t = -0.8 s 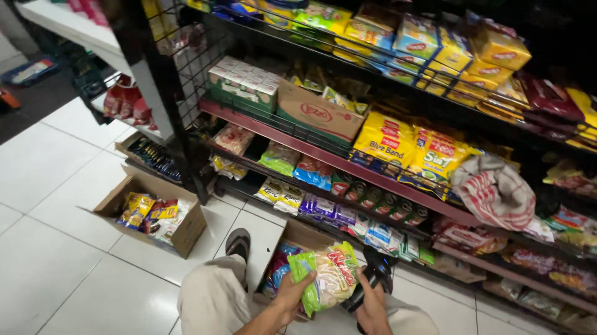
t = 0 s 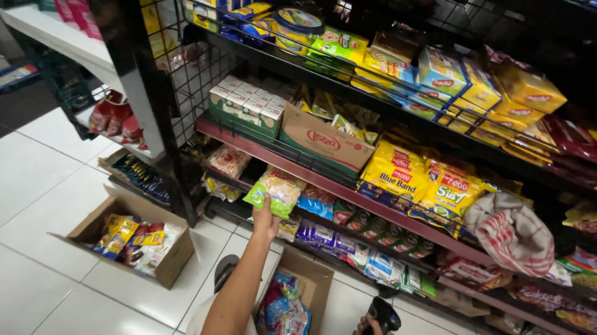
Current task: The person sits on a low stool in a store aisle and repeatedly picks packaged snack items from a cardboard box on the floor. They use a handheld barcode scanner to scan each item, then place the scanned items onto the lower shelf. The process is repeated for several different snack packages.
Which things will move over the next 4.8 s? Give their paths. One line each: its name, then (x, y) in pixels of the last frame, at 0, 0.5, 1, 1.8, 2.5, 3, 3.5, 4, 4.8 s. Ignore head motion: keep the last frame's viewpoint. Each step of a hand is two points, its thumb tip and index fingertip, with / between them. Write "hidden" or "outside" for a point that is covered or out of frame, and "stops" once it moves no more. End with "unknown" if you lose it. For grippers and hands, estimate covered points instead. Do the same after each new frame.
green snack packet: (275, 191) (280, 181) (283, 185) (288, 192) stops
black handheld barcode scanner: (381, 318) (376, 325) (371, 334) (386, 332) (382, 326) (385, 329) (383, 323) (376, 318) (372, 319)
blue rainbow Vita Rasa snack packet: (285, 312) (285, 312) (285, 312) (285, 312) (292, 318) (292, 306) (320, 287) (320, 310) outside
left hand: (269, 195)/(268, 190) (278, 183)/(271, 186) (293, 197)/(258, 192) (305, 318)/(299, 311) outside (299, 316)/(300, 315) (324, 285)/(320, 269) (311, 283)/(314, 280) (332, 321)/(327, 311)

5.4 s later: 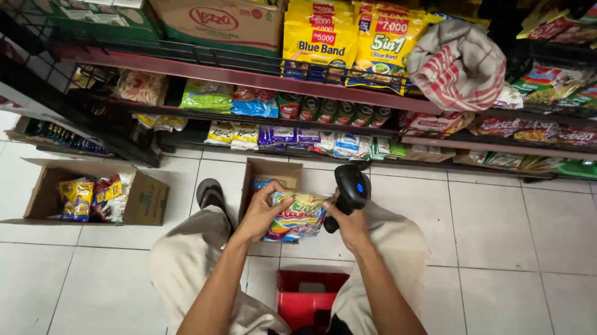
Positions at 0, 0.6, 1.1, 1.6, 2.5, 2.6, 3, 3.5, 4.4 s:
black handheld barcode scanner: (349, 193) (329, 198) (339, 197) (341, 196) (355, 190) (358, 189) (350, 189) (355, 188) (329, 198)
blue rainbow Vita Rasa snack packet: (296, 216) (293, 211) (302, 215) (301, 209) (301, 220) (304, 219) (300, 221) (301, 228) (289, 205)
left hand: (293, 200)/(288, 199) (272, 184)/(264, 186) (269, 196)/(269, 197) (268, 183)/(269, 182) (288, 190)/(302, 193) (288, 189)/(303, 194) (291, 190)/(306, 196) (294, 190)/(306, 197) (263, 175)/(279, 177)
right hand: (325, 206)/(334, 195) (312, 219)/(315, 197) (325, 218)/(330, 193) (324, 218)/(331, 191) (331, 199)/(339, 189) (336, 197)/(347, 188) (331, 196)/(336, 189) (333, 194)/(339, 193) (316, 211)/(320, 204)

